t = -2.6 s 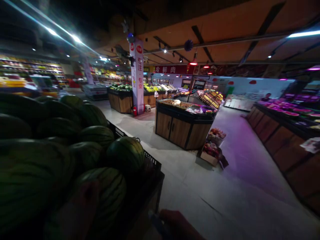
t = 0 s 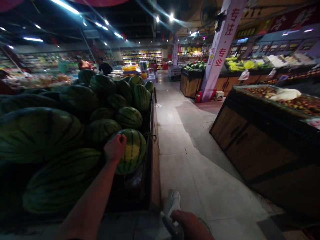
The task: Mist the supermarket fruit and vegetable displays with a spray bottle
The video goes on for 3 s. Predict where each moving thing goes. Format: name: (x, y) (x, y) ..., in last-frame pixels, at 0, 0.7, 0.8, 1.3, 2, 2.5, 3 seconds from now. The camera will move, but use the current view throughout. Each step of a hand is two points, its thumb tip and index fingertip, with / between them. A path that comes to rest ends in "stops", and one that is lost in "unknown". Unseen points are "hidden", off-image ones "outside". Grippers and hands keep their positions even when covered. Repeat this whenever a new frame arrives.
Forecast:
clear spray bottle: (179, 230) (169, 170) (168, 164) (156, 152) (146, 129) (156, 118) (164, 117)
left hand: (124, 135)/(122, 141) (123, 137)/(122, 144) (123, 137)/(122, 144) (108, 140)/(113, 147) (128, 140)/(135, 142) stops

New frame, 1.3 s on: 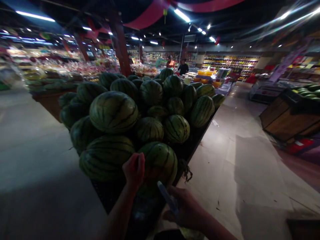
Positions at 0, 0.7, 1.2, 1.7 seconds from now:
clear spray bottle: (180, 217) (186, 170) (208, 154) (220, 158)
left hand: (141, 155)/(141, 166) (159, 169)/(164, 175) (160, 168)/(164, 171) (161, 166)/(162, 169)
right hand: (169, 214)/(170, 200) (167, 168)/(170, 160) (194, 144)/(196, 143) (206, 145)/(209, 146)

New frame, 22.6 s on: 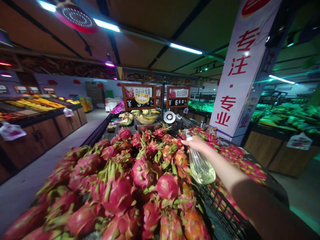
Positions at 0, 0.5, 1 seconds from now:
clear spray bottle: (199, 162) outside outside
right hand: (180, 141)/(186, 145) (230, 234)/(222, 219) (284, 204)/(285, 207)

